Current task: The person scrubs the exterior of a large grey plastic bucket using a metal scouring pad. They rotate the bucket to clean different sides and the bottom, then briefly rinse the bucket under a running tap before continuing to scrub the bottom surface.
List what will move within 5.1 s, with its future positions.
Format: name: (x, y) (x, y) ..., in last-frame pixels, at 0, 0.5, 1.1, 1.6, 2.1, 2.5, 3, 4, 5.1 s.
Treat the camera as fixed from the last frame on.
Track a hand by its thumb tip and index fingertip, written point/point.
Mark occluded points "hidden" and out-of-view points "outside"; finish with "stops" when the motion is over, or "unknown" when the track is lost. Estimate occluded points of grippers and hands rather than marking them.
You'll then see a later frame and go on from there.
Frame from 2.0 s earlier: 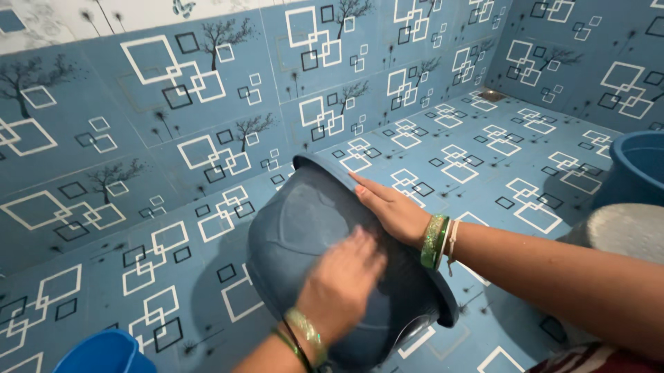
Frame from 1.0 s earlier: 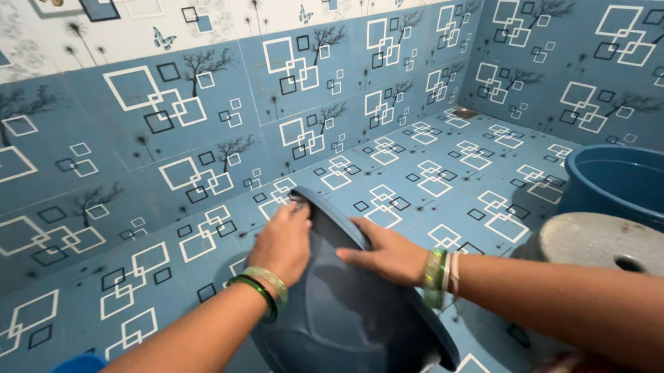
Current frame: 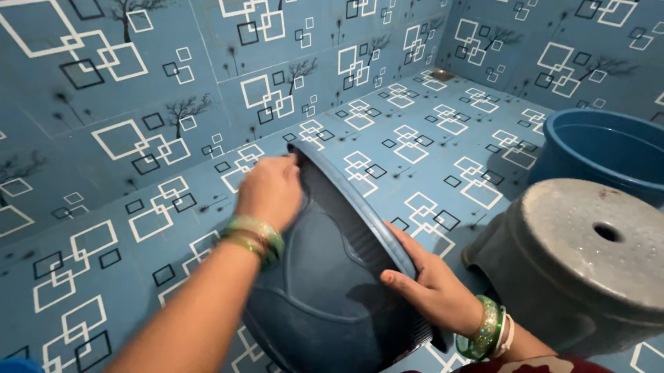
grey-blue plastic basin: (332, 267) (308, 263) (323, 250) (329, 246) (329, 242) (325, 251) (330, 240) (331, 233) (329, 234)
metal scouring pad: (288, 166) (312, 244) (330, 283) (341, 266) (338, 261) (326, 218) (335, 265) (305, 266) (348, 280)
left hand: (294, 165)/(293, 164) (326, 249)/(313, 226) (340, 279)/(335, 274) (347, 274)/(338, 260) (343, 264)/(332, 257) (335, 230)/(322, 230) (336, 272)/(326, 272) (317, 282)/(310, 278) (348, 299)/(346, 283)
right hand: (385, 277)/(386, 227) (353, 304)/(344, 246) (358, 283)/(347, 247) (360, 274)/(351, 244) (360, 264)/(348, 236) (357, 263)/(349, 235) (356, 257)/(348, 235) stops

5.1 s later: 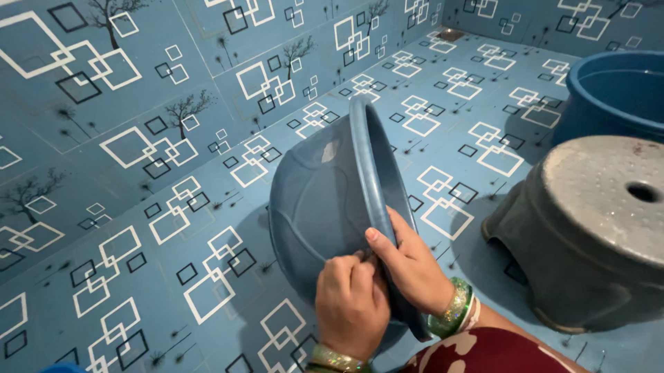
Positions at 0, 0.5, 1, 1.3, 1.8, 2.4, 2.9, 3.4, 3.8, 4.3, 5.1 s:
grey-blue plastic basin: (342, 216) (351, 222) (343, 223) (343, 226) (339, 229) (364, 254) (343, 230) (352, 231) (339, 230) (353, 229) (350, 231)
metal scouring pad: (365, 261) (303, 169) (322, 194) (305, 175) (268, 180) (287, 186) (316, 146) (318, 180) (344, 190) (315, 182) (321, 190)
left hand: (367, 280)/(363, 265) (302, 181)/(297, 179) (327, 201)/(321, 200) (310, 183)/(306, 187) (265, 178)/(262, 182) (295, 185)/(287, 185) (325, 155)/(316, 150) (319, 176)/(318, 180) (348, 189)/(346, 195) (314, 182)/(312, 183) (323, 191)/(320, 199)
right hand: (369, 234)/(362, 219) (362, 256)/(358, 223) (361, 252)/(357, 219) (365, 254)/(357, 225) (375, 260)/(372, 228) (381, 185)/(365, 180) (378, 264)/(375, 199) (389, 281)/(373, 206) (388, 280)/(369, 210) (390, 277)/(371, 210) (382, 276)/(362, 207)

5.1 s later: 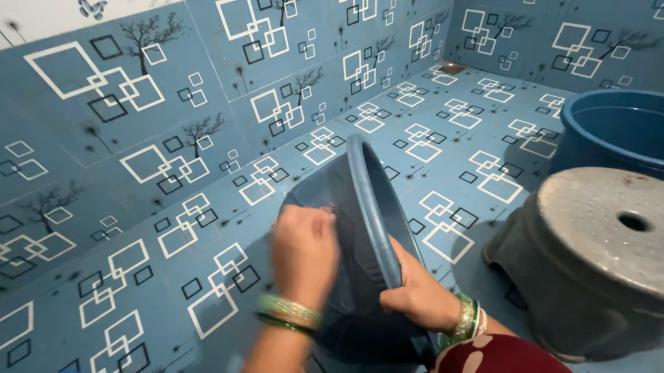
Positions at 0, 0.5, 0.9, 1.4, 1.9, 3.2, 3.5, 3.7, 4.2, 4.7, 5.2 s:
grey-blue plastic basin: (353, 254) (351, 255) (348, 244) (349, 247) (351, 251) (352, 253) (351, 252) (350, 252) (354, 251) (370, 279) (364, 275)
metal scouring pad: (327, 214) (322, 205) (345, 226) (329, 202) (336, 206) (343, 206) (309, 206) (300, 206) (313, 187) (328, 195) (349, 221)
left hand: (328, 215)/(325, 223) (320, 202)/(318, 209) (346, 228)/(343, 234) (328, 204)/(326, 210) (330, 213)/(327, 211) (346, 209)/(345, 205) (311, 212)/(310, 207) (297, 208)/(296, 207) (319, 186)/(315, 185) (329, 197)/(323, 196) (348, 225)/(343, 230)
right hand: (383, 300)/(365, 232) (382, 298)/(367, 230) (382, 294)/(367, 231) (385, 298)/(371, 234) (381, 295)/(365, 230) (381, 298)/(367, 229) (385, 301)/(364, 231) (386, 302)/(368, 233) (389, 305)/(369, 233) (399, 266)/(384, 204) (392, 240)/(383, 193)

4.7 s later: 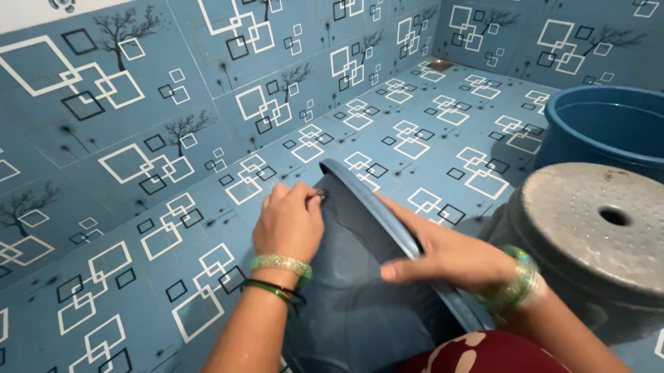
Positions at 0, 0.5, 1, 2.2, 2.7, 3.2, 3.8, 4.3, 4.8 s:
metal scouring pad: (316, 197) (337, 223) (330, 200) (301, 233) (352, 255) (357, 242) (342, 257) (335, 208) (300, 210)
left hand: (317, 198)/(312, 198) (336, 227)/(331, 232) (333, 198)/(328, 205) (312, 236)/(309, 241) (338, 262)/(335, 262) (355, 247)/(352, 246) (333, 265)/(332, 262) (343, 219)/(337, 221) (312, 211)/(306, 215)
right hand: (386, 269)/(372, 205) (379, 243)/(371, 195) (384, 239)/(376, 197) (383, 237)/(379, 194) (379, 239)/(373, 194) (381, 246)/(377, 198) (378, 245)/(370, 198) (376, 249)/(366, 196) (379, 253)/(372, 201)

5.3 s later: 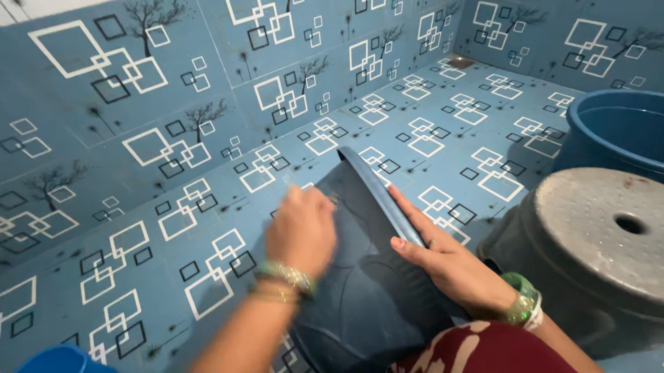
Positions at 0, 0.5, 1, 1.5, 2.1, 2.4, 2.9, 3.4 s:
grey-blue plastic basin: (365, 267) (355, 265) (358, 261) (355, 268) (364, 267) (361, 268) (328, 262) (338, 257)
metal scouring pad: (327, 203) (353, 261) (343, 288) (312, 177) (308, 185) (346, 209) (376, 293) (246, 211)
left hand: (333, 207)/(325, 210) (346, 272)/(340, 268) (346, 292)/(346, 281) (308, 173)/(307, 175) (304, 182)/(300, 179) (347, 221)/(344, 214) (412, 324)/(407, 300) (244, 207)/(243, 202)
right hand: (394, 243)/(388, 191) (395, 241)/(389, 192) (398, 243)/(391, 192) (398, 277)/(384, 194) (394, 267)/(390, 189) (378, 206)/(393, 176) (390, 182)/(383, 185) (388, 216)/(382, 197)

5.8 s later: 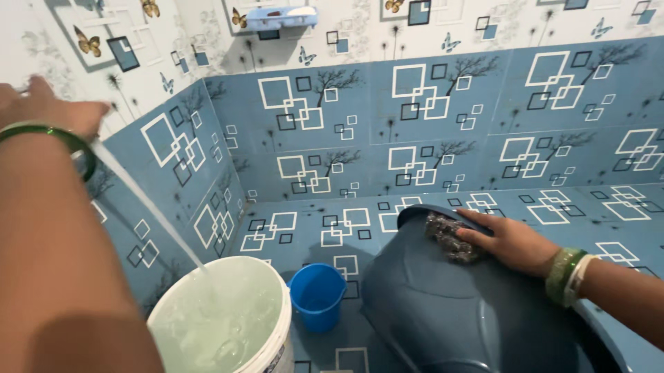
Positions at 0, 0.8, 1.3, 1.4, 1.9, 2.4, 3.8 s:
grey-blue plastic basin: (479, 298) (486, 305) (503, 322) (502, 323) (489, 311) (489, 306) (621, 349)
metal scouring pad: (452, 238) (451, 240) (470, 246) (471, 246) (483, 239) (513, 238) outside
right hand: (458, 235)/(460, 213) (458, 236)/(459, 212) (480, 243)/(501, 231) (483, 241)/(503, 231) (501, 240)/(512, 232) (538, 237)/(532, 234) outside

